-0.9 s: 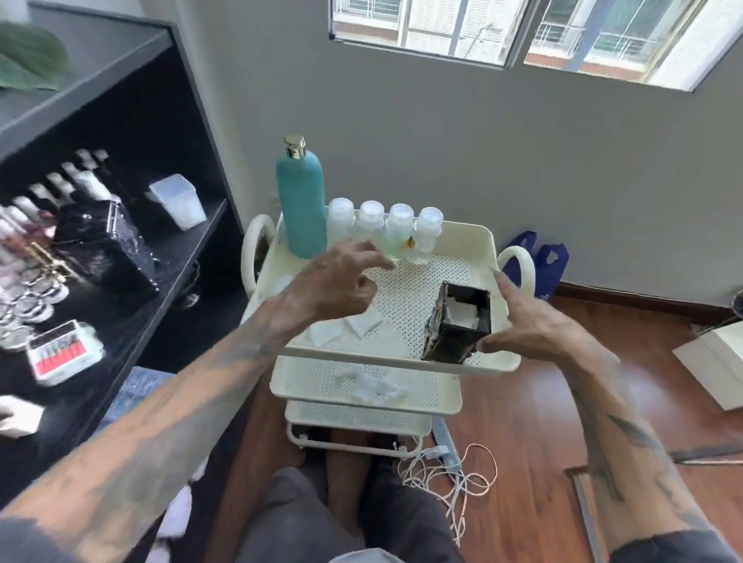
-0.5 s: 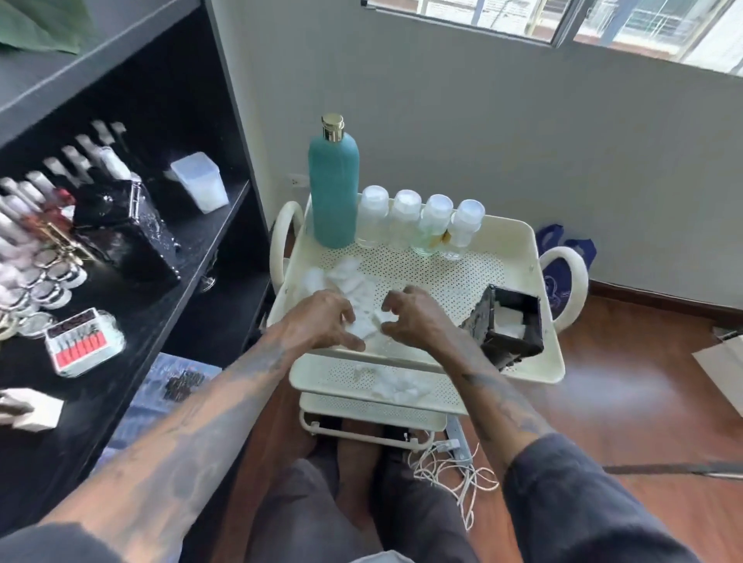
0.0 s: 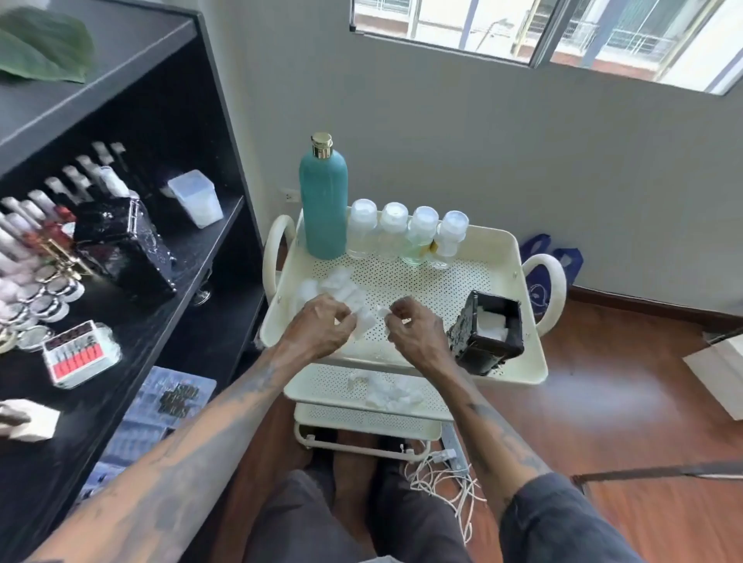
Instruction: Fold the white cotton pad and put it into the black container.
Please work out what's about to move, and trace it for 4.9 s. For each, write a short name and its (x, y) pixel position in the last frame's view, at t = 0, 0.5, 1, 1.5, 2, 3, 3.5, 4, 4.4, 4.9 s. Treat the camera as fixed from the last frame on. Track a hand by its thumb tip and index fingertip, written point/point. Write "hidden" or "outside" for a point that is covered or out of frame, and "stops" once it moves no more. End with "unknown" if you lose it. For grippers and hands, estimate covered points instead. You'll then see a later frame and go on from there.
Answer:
white cotton pad: (383, 312) (497, 303) (490, 324) hidden hidden hidden hidden hidden hidden hidden
white cotton pad: (361, 322) (376, 336) (372, 325) (502, 336) (485, 327) (485, 327) (485, 327) hidden hidden hidden
white cotton pad: (349, 296) (349, 296) (349, 296) (349, 296) (349, 296) (360, 284) (510, 275) (478, 323) (476, 326) hidden
white cotton pad: hidden hidden hidden (333, 334) (333, 334) (337, 308) (384, 302) (438, 296) (488, 290) (486, 310)
left hand: (355, 314)/(347, 328) (372, 323)/(366, 326) (366, 313)/(364, 319) (504, 324)/(481, 332) (478, 302)/(477, 305) (331, 306)/(331, 307) (369, 335)/(370, 330) (370, 336)/(371, 330) (502, 290)/(502, 285) (501, 323)/(474, 348)
right hand: (391, 313)/(390, 312) (511, 300)/(510, 302) (524, 335)/(508, 295) (497, 362)/(501, 294) (496, 359)/(504, 289) (375, 289)/(373, 286) (532, 269)/(528, 263) (488, 315)/(492, 337) (480, 359)/(494, 296) (483, 356)/(498, 288)

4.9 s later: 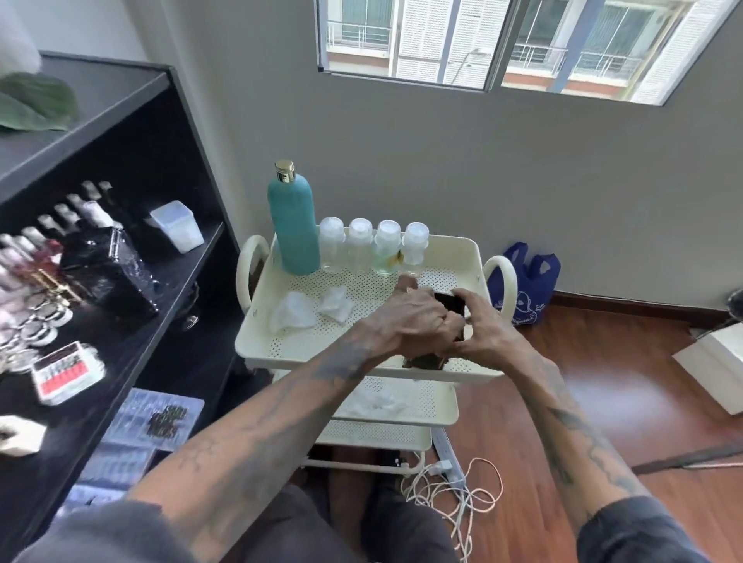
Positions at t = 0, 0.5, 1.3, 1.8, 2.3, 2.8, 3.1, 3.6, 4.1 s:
white cotton pad: (442, 308) (445, 325) (445, 325) hidden hidden hidden hidden hidden hidden
white cotton pad: (337, 304) (319, 290) (357, 289) (439, 288) (445, 295) (433, 311) (441, 311) hidden hidden
white cotton pad: (294, 310) (311, 317) (339, 329) (338, 329) (337, 329) (338, 324) (370, 275) (453, 309) (444, 323)
left hand: (450, 316)/(430, 342) (305, 318)/(300, 321) (326, 329)/(329, 320) (325, 328)/(324, 316) (324, 326)/(324, 315) (325, 323)/(324, 311) (353, 273)/(351, 265) (429, 310)/(437, 311) (443, 332)/(419, 351)
right hand: (442, 350)/(455, 288) (346, 310)/(338, 303) (369, 290)/(370, 286) (453, 281)/(460, 273) (452, 315)/(444, 316) (431, 322)/(427, 313) (445, 339)/(473, 283) (428, 349)/(452, 292) (431, 347)/(447, 292)

